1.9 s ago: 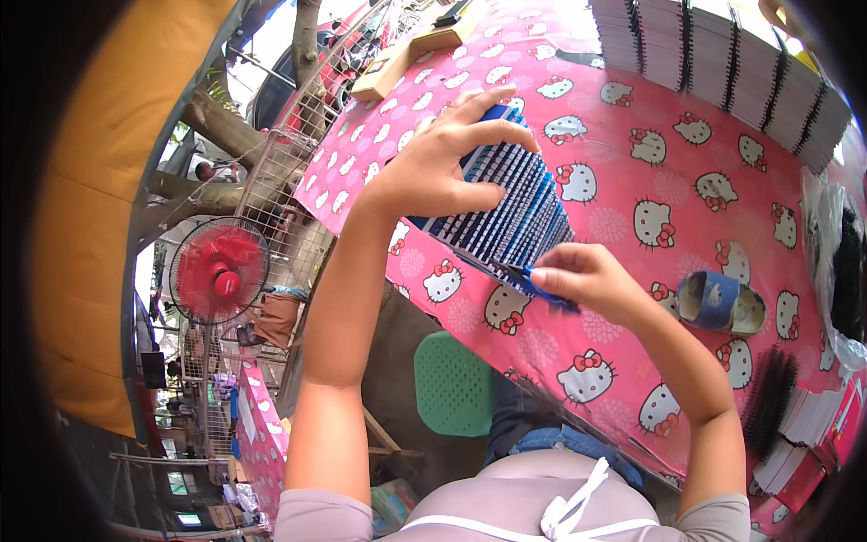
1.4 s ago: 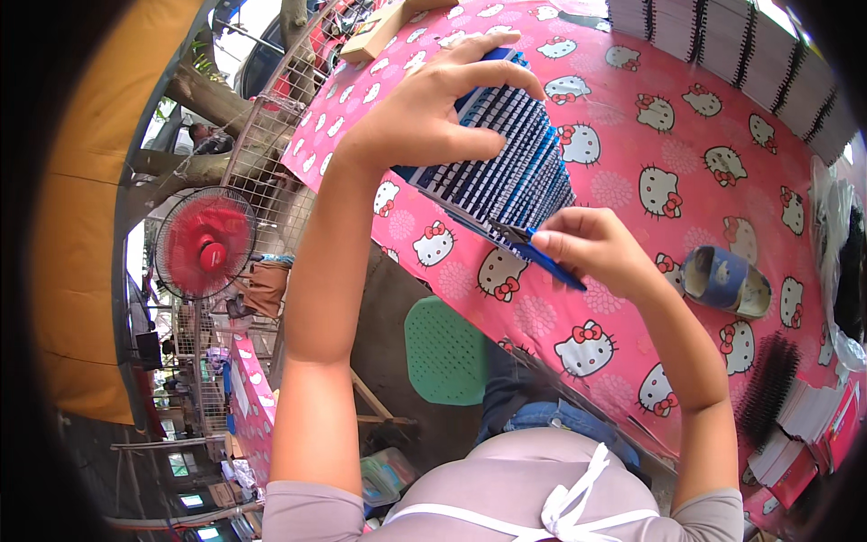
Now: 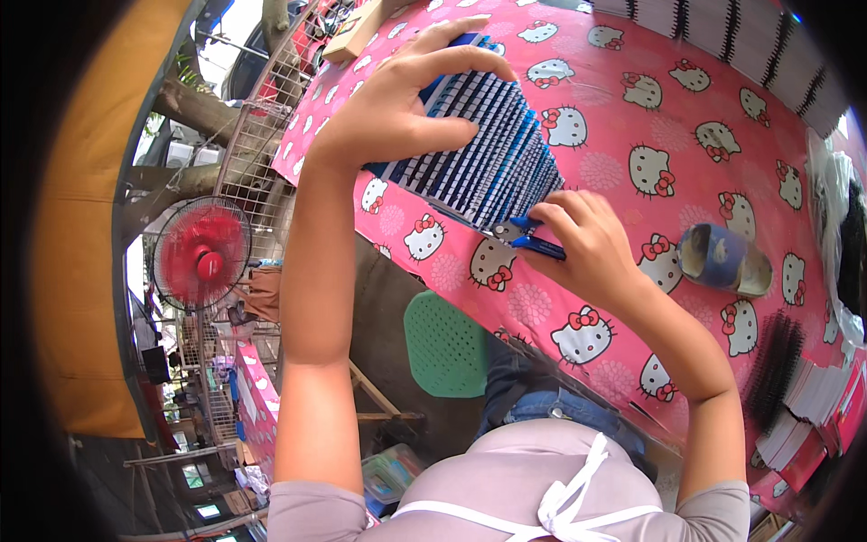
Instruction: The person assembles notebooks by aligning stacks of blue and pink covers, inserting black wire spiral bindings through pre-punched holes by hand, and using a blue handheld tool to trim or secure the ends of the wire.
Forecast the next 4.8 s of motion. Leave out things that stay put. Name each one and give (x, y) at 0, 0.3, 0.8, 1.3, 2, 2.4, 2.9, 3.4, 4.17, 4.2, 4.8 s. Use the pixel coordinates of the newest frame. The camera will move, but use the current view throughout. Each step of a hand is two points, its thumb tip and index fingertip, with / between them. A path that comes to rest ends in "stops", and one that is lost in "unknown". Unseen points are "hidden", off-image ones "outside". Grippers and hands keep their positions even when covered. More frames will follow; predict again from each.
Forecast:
blue-handled cutting pliers: (523, 236) (536, 258) (551, 290) (569, 247) (551, 240) (525, 238) (544, 245) (540, 240) (559, 264) (554, 265) (586, 273)
stack of blue spiral notebooks: (481, 152) (478, 156) (466, 166) (469, 167) (487, 147) (488, 143) (487, 144) (486, 144) (472, 159) (468, 162) (472, 170)
left hand: (459, 127)/(505, 75) (469, 135)/(511, 78) (504, 141)/(505, 40) (480, 137)/(519, 52) (471, 131)/(503, 42) (466, 132)/(500, 45) (459, 128)/(489, 40) (462, 129)/(497, 44) (483, 126)/(517, 43) (481, 128)/(515, 45) (499, 135)/(525, 52)
right hand: (530, 254)/(539, 218) (526, 240)/(537, 252) (552, 293)/(549, 290) (571, 259)/(566, 244) (551, 264)/(555, 220) (532, 255)/(532, 219) (547, 265)/(551, 228) (539, 262)/(547, 241) (548, 240)/(561, 252) (546, 240)/(557, 255) (585, 255)/(572, 264)

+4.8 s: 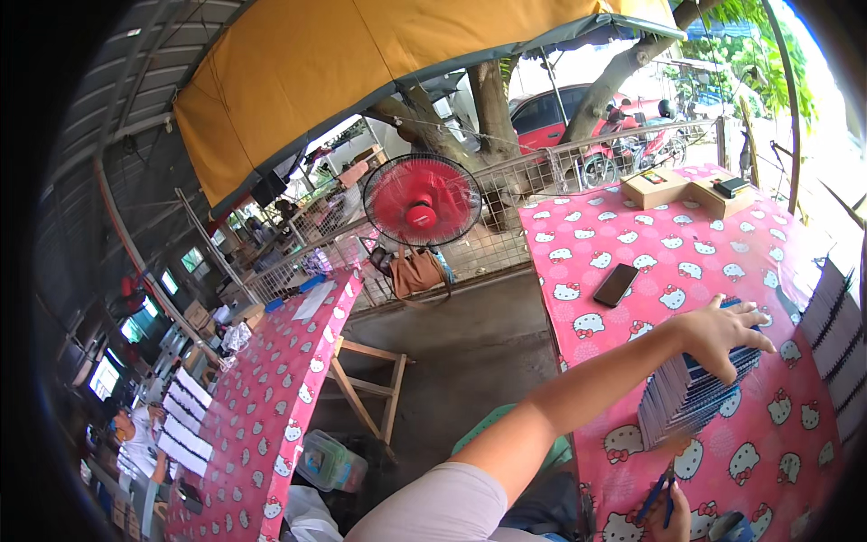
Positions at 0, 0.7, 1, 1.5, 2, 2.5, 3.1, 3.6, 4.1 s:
blue-handled cutting pliers: (660, 493) (662, 492) (660, 490) (662, 488) (661, 488) (659, 489) (669, 483) (674, 462) (662, 469)
right hand: (671, 482)/(658, 482) (675, 479)/(663, 481) (675, 478)/(662, 483) (682, 477)/(660, 480) (672, 479)/(662, 482) (672, 477)/(662, 480) (674, 480)/(670, 473) (664, 473)/(685, 451) (673, 458)/(663, 466)

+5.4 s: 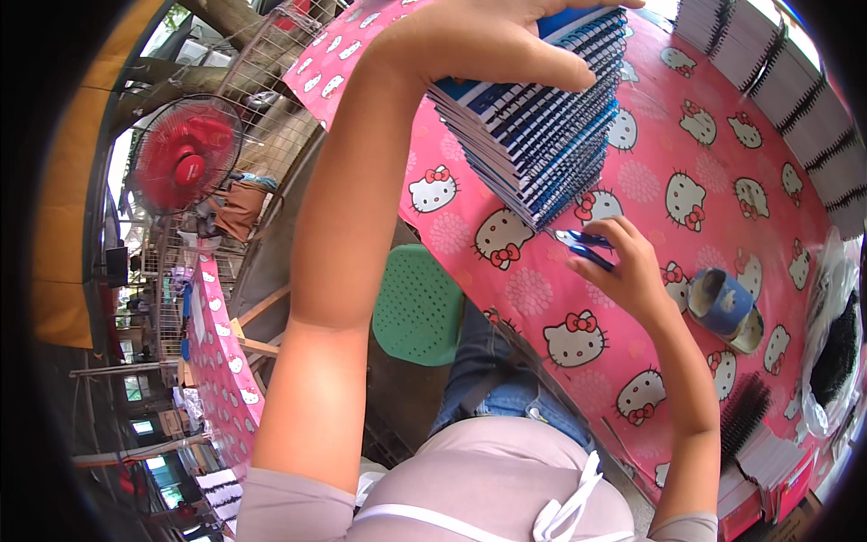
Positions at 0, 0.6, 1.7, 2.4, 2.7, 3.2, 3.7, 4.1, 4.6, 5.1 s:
stack of blue spiral notebooks: (539, 122) (541, 131) (543, 130) (533, 137) (536, 144) (535, 146) (536, 131) stops
left hand: (577, 81)/outside (578, 80)/outside (589, 79)/outside (586, 74)/outside (589, 78)/(627, 4) (597, 87)/(629, 8) (587, 75)/outside (588, 89)/outside (583, 85)/(642, 3) (585, 79)/(648, 16)
right hand: (572, 263)/(585, 230) (575, 256)/(588, 232) (570, 249)/(587, 222) (568, 249)/(581, 220) (571, 244)/(586, 247) (567, 248)/(579, 245) (567, 253)/(584, 229) (570, 255)/(589, 235) (571, 246)/(592, 247) (568, 254)/(583, 229)

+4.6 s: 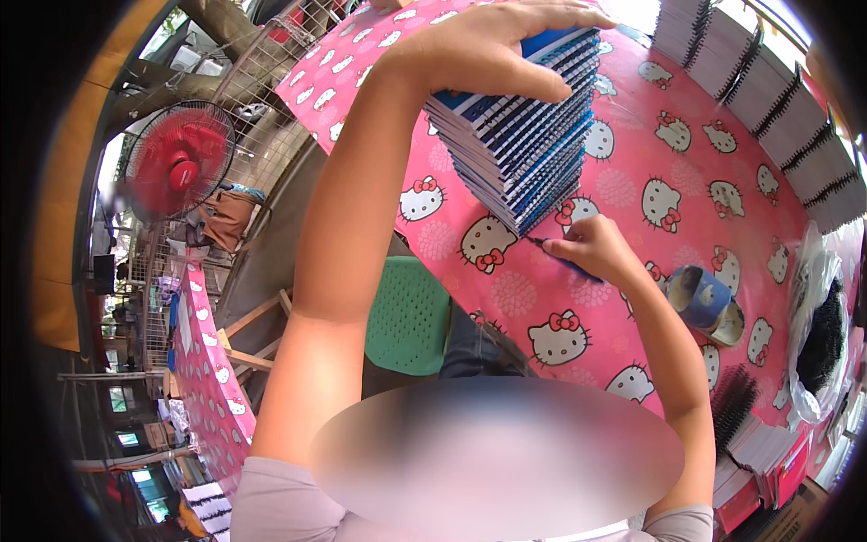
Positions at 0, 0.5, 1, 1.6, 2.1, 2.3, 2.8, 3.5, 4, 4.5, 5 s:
blue-handled cutting pliers: (561, 255) (551, 245) (558, 246) (559, 249) (606, 291) (599, 283) hidden hidden hidden hidden (598, 308)
left hand: (561, 96)/(615, 22) (564, 91)/(620, 34) (566, 94)/(622, 35) (614, 60)/outside unknown
right hand: (553, 250)/(573, 251) (551, 258)/(564, 234) (550, 260)/(574, 235) (542, 258)/(569, 241) (602, 297)/(633, 278) (583, 290)/(614, 265) (578, 288)/(607, 267) (445, 341)/(455, 296) (392, 345)/(382, 312) (410, 291)/(421, 247) (523, 269)/(564, 240)

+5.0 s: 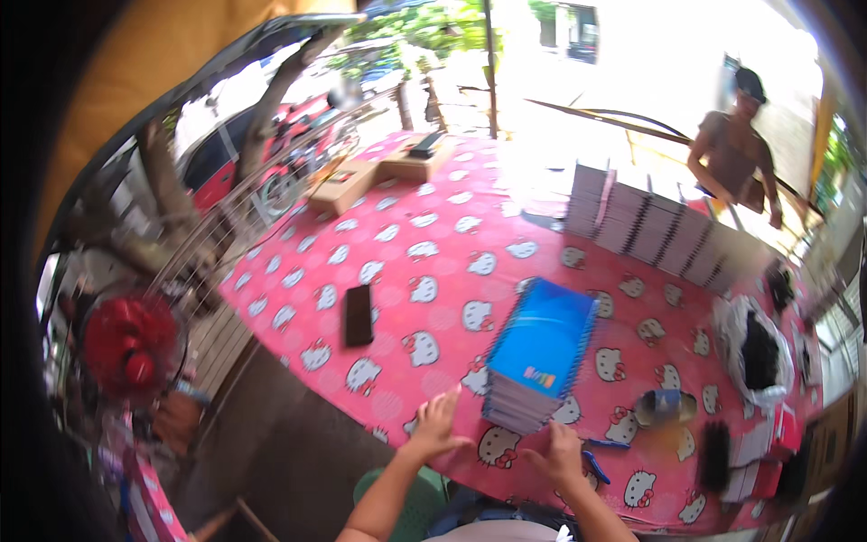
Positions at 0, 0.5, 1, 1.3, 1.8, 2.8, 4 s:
stack of blue spiral notebooks: (538, 358) (552, 338) (592, 247) (595, 223) (592, 215) (576, 212) (576, 212)
left hand: (473, 444)/(456, 389) (512, 411)/(508, 380) (564, 317)/(552, 278) (565, 282)/(557, 268) (545, 270)/(552, 247) (531, 341)/(513, 314) (613, 500)/(607, 465)
right hand: (525, 452)/(549, 421) (523, 419)/(549, 403) (570, 321)/(589, 305) (576, 294)/(594, 283) (573, 280)/(594, 278) (674, 485)/(715, 469) (718, 453)/(729, 431)

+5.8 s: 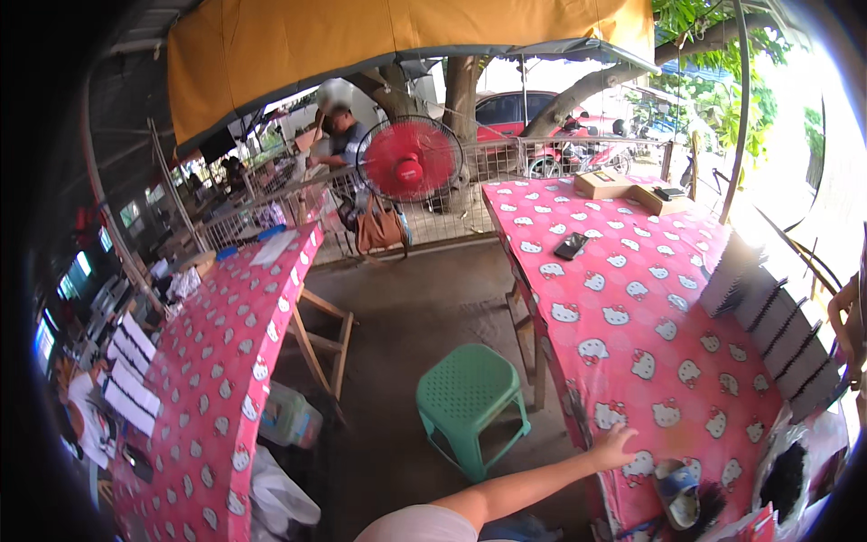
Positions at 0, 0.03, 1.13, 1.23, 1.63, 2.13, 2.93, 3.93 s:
stack of pink unbound notebooks: (752, 526) (752, 526) (752, 526) (752, 526) (749, 528) (764, 536) (775, 525) (779, 518)
bundle of black spiral wires: (707, 507) (707, 507) (707, 512) (703, 511) (689, 499) (703, 500) stops
left hand: (637, 460)/(642, 436) (649, 458)/(654, 434) (696, 530)/(709, 491) (694, 528)/(709, 490) (690, 516)/(707, 486) (727, 516)/(714, 532) (752, 477)/(746, 502) (770, 498)/(757, 518)
right hand: (696, 528)/(699, 516) (699, 530)/(700, 518) outside outside outside outside (761, 541)/(747, 530) outside/(743, 532)

